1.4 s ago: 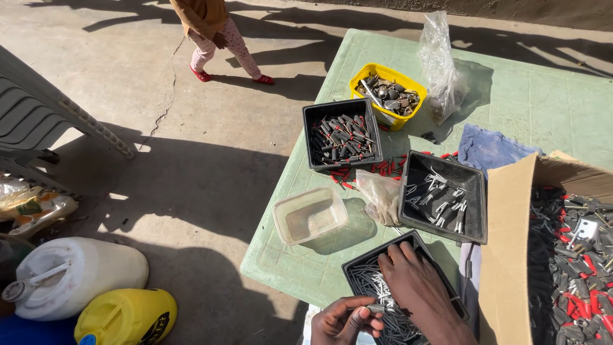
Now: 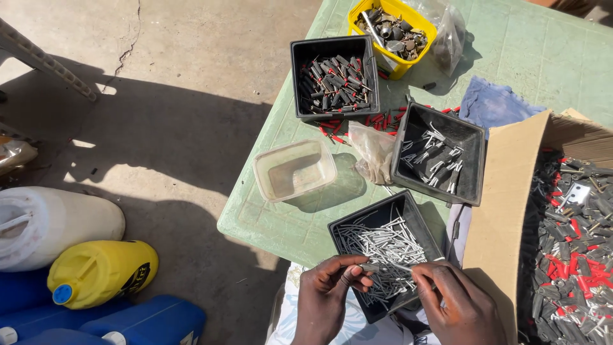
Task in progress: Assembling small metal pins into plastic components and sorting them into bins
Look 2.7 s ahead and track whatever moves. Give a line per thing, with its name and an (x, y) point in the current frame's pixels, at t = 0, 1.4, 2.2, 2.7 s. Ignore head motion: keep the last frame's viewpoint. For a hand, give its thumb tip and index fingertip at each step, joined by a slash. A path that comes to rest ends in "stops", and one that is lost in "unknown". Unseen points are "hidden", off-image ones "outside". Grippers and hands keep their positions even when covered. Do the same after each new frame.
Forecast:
small dark plastic component: (371, 267) (368, 268) (387, 260) (399, 259)
thin silver metal pin: (401, 268) (401, 272) (397, 263) (378, 255)
left hand: (359, 264)/(367, 260) (358, 265)/(367, 261) (385, 260)/(391, 252) (383, 257)/(382, 253)
right hand: (423, 271)/(416, 274) (440, 271)/(425, 277) (415, 263)/(406, 259) (410, 264)/(408, 254)

